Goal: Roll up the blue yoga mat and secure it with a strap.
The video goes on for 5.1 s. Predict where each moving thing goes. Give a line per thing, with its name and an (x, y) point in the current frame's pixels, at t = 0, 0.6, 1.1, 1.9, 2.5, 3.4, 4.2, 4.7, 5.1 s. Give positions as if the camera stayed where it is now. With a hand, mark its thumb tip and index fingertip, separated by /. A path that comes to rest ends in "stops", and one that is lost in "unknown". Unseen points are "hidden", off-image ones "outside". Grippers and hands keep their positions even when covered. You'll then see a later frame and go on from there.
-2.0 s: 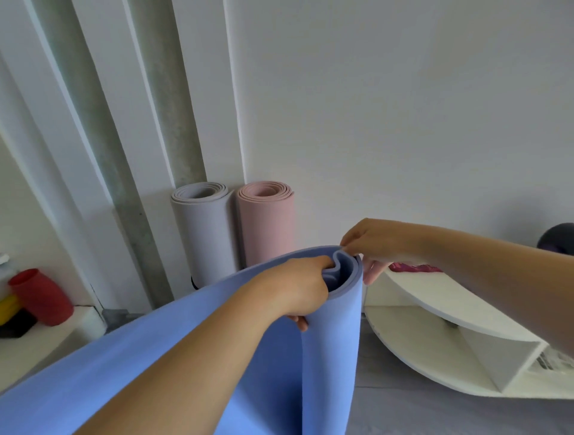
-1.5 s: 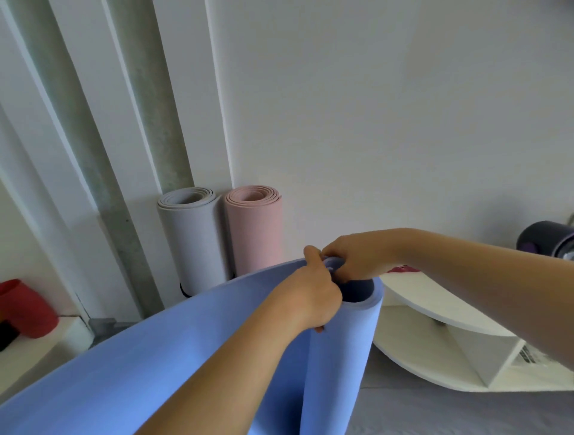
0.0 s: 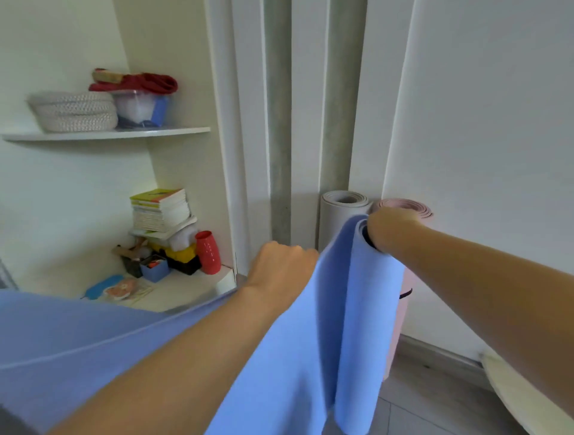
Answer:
blue yoga mat: (327, 327) (354, 354) (378, 375) (380, 422) (413, 413) outside outside outside outside
left hand: (296, 267)/(302, 264) (351, 266)/(334, 265) (382, 295)/(370, 303) (420, 346)/(390, 348) (407, 317)/(390, 332) (490, 380)/(451, 397) (462, 319)/(429, 328) (502, 344)/(466, 361) (501, 363)/(483, 369)
right hand: (386, 231)/(378, 221) (405, 273)/(401, 267) (446, 298)/(445, 298) (418, 357)/(418, 336) (458, 319)/(478, 328) (476, 407)/(496, 397) (506, 334)/(523, 343) (496, 325)/(514, 333) (505, 351)/(478, 338)

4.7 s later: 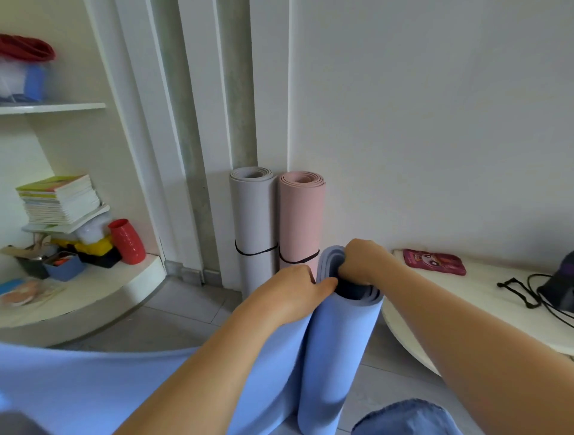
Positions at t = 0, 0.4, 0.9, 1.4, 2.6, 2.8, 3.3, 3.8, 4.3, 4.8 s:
blue yoga mat: (318, 350) (321, 354) (332, 345) (331, 344) (371, 355) (375, 354) (373, 348) (373, 353) (378, 352) (353, 336)
left hand: (334, 277)/(308, 294) (331, 291)/(319, 298) (336, 270)/(312, 283) (320, 268)/(323, 272) (374, 284)/(362, 290) (394, 275)/(363, 289) (344, 282)/(342, 294) (386, 279)/(359, 299) (377, 280)/(363, 291) (321, 262)/(306, 275)
right hand: (347, 266)/(354, 269) (341, 282)/(325, 276) (341, 261)/(353, 260) (359, 267)/(367, 265) (372, 281)/(340, 240) (383, 275)/(361, 248) (387, 252)/(381, 246) (392, 265)/(397, 265) (374, 276)/(357, 271) (374, 249)/(371, 247)

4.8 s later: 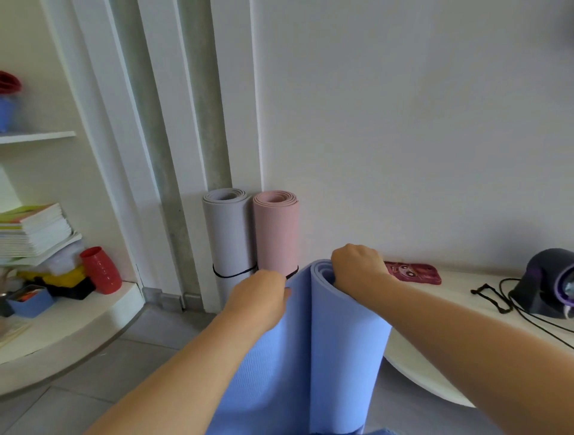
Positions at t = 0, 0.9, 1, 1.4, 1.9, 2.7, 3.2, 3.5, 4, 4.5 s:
blue yoga mat: (323, 359) (277, 369) (282, 371) (286, 370) (274, 370) (274, 378) (287, 383) (306, 390) (309, 380) (260, 363)
left hand: (288, 283)/(273, 298) (268, 294)/(258, 305) (278, 298)/(267, 308) (282, 296)/(262, 308) (264, 297)/(251, 303) (250, 284)/(229, 311) (274, 303)/(263, 316) (295, 308)/(284, 321) (262, 305)/(253, 321) (254, 290)/(245, 292)
right hand: (342, 267)/(339, 265) (286, 302)/(281, 267) (284, 309)/(282, 293) (290, 287)/(306, 283) (282, 300)/(283, 272) (287, 282)/(288, 280) (305, 299)/(318, 294) (303, 320)/(304, 309) (319, 293)/(330, 291) (278, 275)/(285, 272)

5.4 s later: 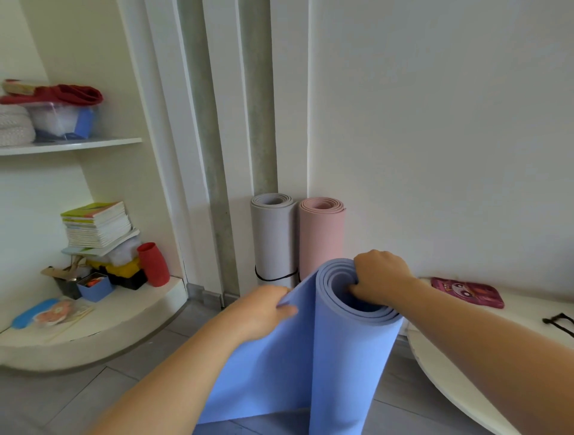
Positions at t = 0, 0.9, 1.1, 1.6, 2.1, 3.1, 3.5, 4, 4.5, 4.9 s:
blue yoga mat: (332, 359) (332, 351) (334, 346) (353, 334) (356, 354) (309, 353) (303, 344) (311, 353) (323, 344) (311, 355)
left hand: (300, 307)/(286, 315) (313, 284)/(308, 304) (318, 291)/(322, 284) (348, 291)/(361, 269) (306, 270)/(301, 259) (280, 323)/(286, 305) (258, 323)/(271, 307) (307, 325)/(296, 291) (309, 310)/(282, 297) (307, 346)/(284, 322)
right hand: (350, 278)/(360, 272) (351, 263)/(359, 258) (355, 262)/(364, 257) (354, 261)/(368, 261) (336, 299)/(347, 279) (349, 286)/(328, 276) (338, 312)/(318, 287) (301, 312)/(297, 289) (364, 276)/(355, 263) (346, 284)/(312, 267)

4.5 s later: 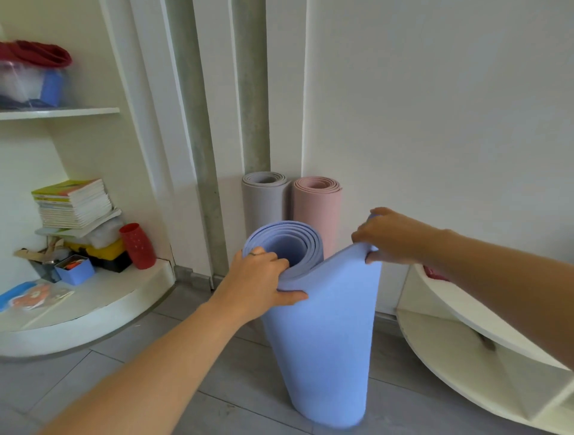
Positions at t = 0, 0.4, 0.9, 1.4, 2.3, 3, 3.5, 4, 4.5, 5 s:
blue yoga mat: (321, 327) (311, 339) (302, 337) (303, 337) (356, 318) (416, 274) (417, 268) (422, 262) (425, 263) (427, 263)
black elastic strap: (546, 303) (546, 303) (546, 303) (546, 303) (546, 303) (546, 303) (546, 303) (537, 297) (466, 239) (455, 239)
left hand: (308, 292)/(278, 280) (307, 331)/(282, 306) (269, 304)/(280, 271) (312, 286)/(290, 268) (347, 283)/(355, 255) (419, 228)/(411, 213) (431, 221)/(423, 207) (437, 217)/(425, 208) (438, 221)/(425, 212) (441, 220)/(429, 212)
right hand: (363, 258)/(355, 244) (346, 266)/(310, 248) (330, 285)/(313, 256) (345, 275)/(336, 253) (392, 275)/(378, 248) (419, 233)/(420, 216) (449, 256)/(458, 246) (516, 313)/(523, 316) (467, 232)/(462, 232) (435, 235)/(441, 237)

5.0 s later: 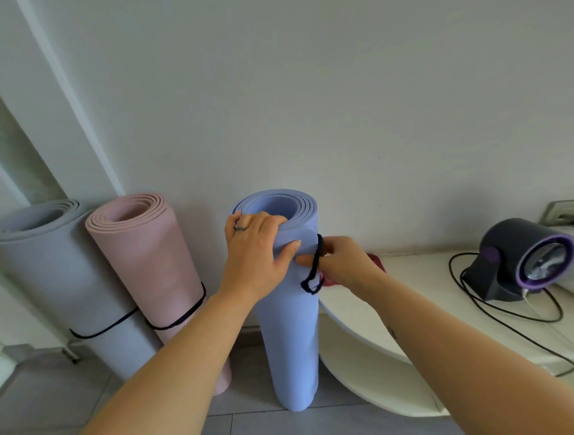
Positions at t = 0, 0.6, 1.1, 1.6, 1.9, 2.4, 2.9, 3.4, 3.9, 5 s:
blue yoga mat: (289, 307) (285, 308) (281, 309) (277, 304) (280, 324) (268, 316) (282, 310) (273, 324) (261, 330) (279, 312)
black elastic strap: (315, 266) (298, 247) (292, 242) (284, 239) (305, 269) (263, 278) (286, 294) (273, 321) (257, 335) (278, 293)
left hand: (296, 239)/(284, 225) (292, 244)/(281, 233) (287, 242)/(279, 235) (273, 223)/(270, 202) (285, 271)/(279, 280) (227, 216)/(226, 240) (262, 238)/(268, 225) (253, 265)/(254, 247) (236, 280)/(249, 258) (236, 260)/(242, 263)
right hand: (296, 258)/(304, 259) (297, 261)/(288, 214) (292, 247)/(288, 222) (289, 243)/(285, 222) (292, 253)/(294, 226) (283, 269)/(274, 238) (301, 282)/(315, 208) (304, 296)/(284, 207) (287, 309)/(281, 206) (295, 278)/(305, 239)

